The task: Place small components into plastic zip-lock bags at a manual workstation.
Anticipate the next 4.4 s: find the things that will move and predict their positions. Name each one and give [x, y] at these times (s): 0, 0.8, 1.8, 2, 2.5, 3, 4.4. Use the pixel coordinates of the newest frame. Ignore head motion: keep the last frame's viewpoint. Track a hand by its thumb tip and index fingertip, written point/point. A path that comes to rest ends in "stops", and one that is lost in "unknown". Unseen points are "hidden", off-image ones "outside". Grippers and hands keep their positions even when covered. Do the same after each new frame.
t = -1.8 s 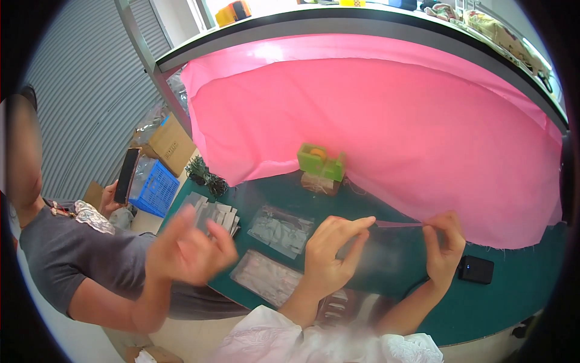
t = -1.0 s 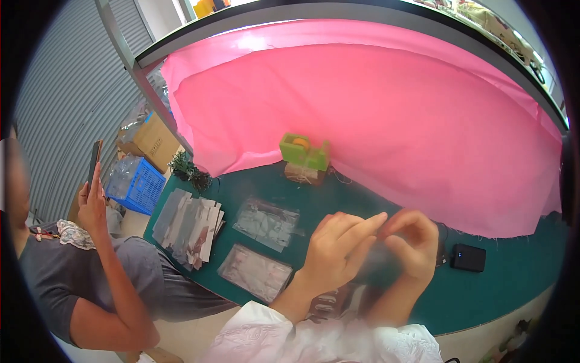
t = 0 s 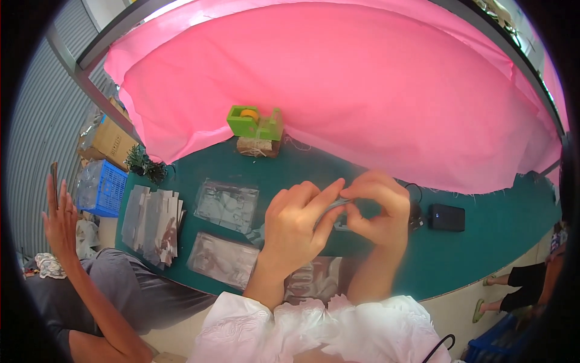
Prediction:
clear plastic sleeve: [317, 216] [321, 216] [338, 215] [340, 216] [342, 214] [346, 212] [366, 210]
left hand: [334, 209]/[341, 180] [343, 209]/[350, 188] [354, 209]/[354, 193] [350, 209]/[352, 192] [350, 209]/[353, 198] [348, 210]/[350, 192] [344, 212]/[348, 190]
right hand: [351, 204]/[347, 190] [360, 198]/[361, 190] [381, 192]/[382, 185] [385, 192]/[385, 185] [392, 189]/[392, 184] [394, 189]/[396, 181] [423, 182]/[426, 178]

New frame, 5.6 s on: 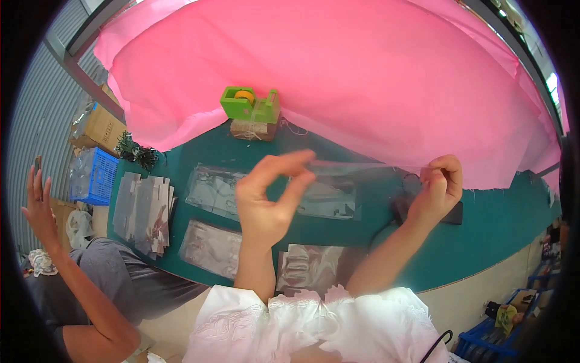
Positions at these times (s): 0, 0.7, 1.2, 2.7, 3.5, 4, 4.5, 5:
clear plastic sleeve: [353, 186] [298, 176] [297, 180] [321, 193] [315, 188] [316, 188] [310, 208] [308, 208]
left hand: [313, 187]/[314, 158] [320, 192]/[328, 160] [329, 194]/[332, 157] [329, 196]/[334, 180] [300, 178]/[294, 154] [323, 197]/[332, 155] [335, 196]/[339, 150] [332, 200]/[340, 161]
right hand: [426, 174]/[428, 169] [344, 195]/[351, 179] [337, 190]/[339, 171] [361, 176]/[370, 173] [358, 187]/[363, 178] [338, 192]/[351, 171] [349, 194]/[354, 167] [351, 197]/[347, 179]

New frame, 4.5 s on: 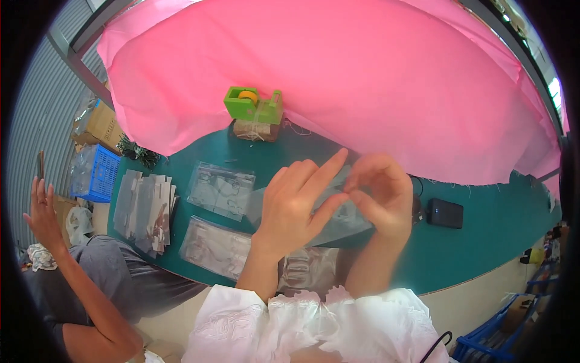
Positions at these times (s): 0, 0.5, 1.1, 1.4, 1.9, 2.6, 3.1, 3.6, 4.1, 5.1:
clear plastic sleeve: [313, 209] [311, 209] [312, 209] [313, 210] [316, 207] [324, 211] [340, 208] [345, 210] [343, 207] [345, 204]
left hand: [338, 198]/[343, 152] [335, 201]/[343, 162] [333, 200]/[341, 150] [338, 199]/[344, 155] [338, 197]/[344, 182] [347, 200]/[350, 186] [358, 197]/[356, 176] [361, 202]/[350, 170] unknown
right hand: [352, 195]/[358, 168] [354, 199]/[350, 181] [354, 198]/[345, 177] [356, 195]/[350, 178] [355, 189]/[354, 180] [370, 186]/[370, 176] [386, 183]/[387, 175] [391, 187]/[394, 177] [391, 181]/[389, 175] [391, 177]/[389, 172]

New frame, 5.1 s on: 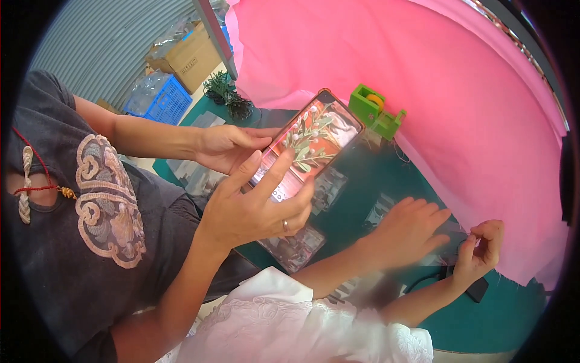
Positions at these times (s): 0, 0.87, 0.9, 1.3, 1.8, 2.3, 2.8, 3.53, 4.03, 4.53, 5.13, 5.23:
right hand: [472, 236]/[474, 232] [468, 238]/[473, 231] [467, 238]/[473, 230] [467, 237]/[473, 231] [468, 234]/[473, 230] [451, 237]/[462, 229] [445, 235]/[455, 231] [446, 235]/[456, 232] [447, 235]/[457, 232] [448, 234]/[458, 232] [452, 232]/[461, 231] [454, 234]/[463, 234]

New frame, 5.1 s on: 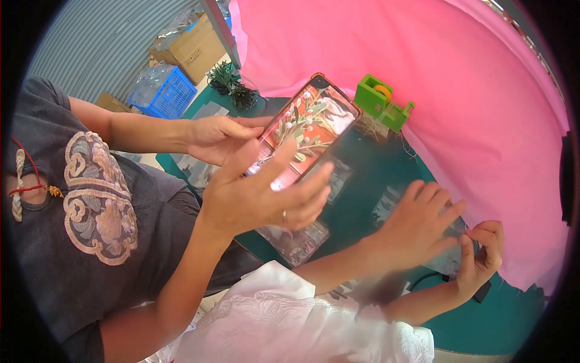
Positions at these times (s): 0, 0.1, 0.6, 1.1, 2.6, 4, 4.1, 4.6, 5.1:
left hand: [455, 240]/[462, 207] [457, 239]/[465, 205] [455, 238]/[459, 217] [455, 239]/[457, 220] [459, 242]/[462, 220] [457, 243]/[462, 215] [457, 244]/[462, 217] [452, 241]/[458, 216] [452, 246]/[471, 211]

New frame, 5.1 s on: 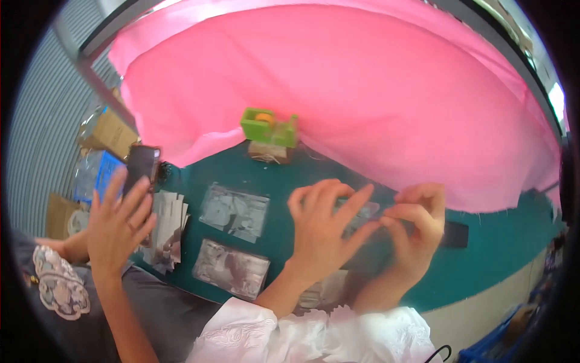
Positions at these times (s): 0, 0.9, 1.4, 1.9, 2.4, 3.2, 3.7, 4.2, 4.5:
clear plastic sleeve: [358, 231] [375, 236] [368, 234] [377, 237] [379, 236] [382, 227] [357, 209] [340, 219] [342, 225]
left hand: [374, 223]/[374, 186] [380, 226]/[381, 209] [369, 219]/[366, 209] [366, 232]/[365, 221] [368, 232]/[368, 220] [367, 230]/[366, 220] [343, 221]/[346, 218] [322, 240]/[323, 235] [325, 247]/[321, 242]
right hand: [382, 218]/[395, 211] [396, 217]/[405, 208] [390, 210]/[399, 205] [400, 211]/[411, 206] [410, 207]/[421, 203] [423, 205]/[431, 201] [387, 226]/[387, 218] [357, 244]/[358, 240] [359, 250]/[360, 245]

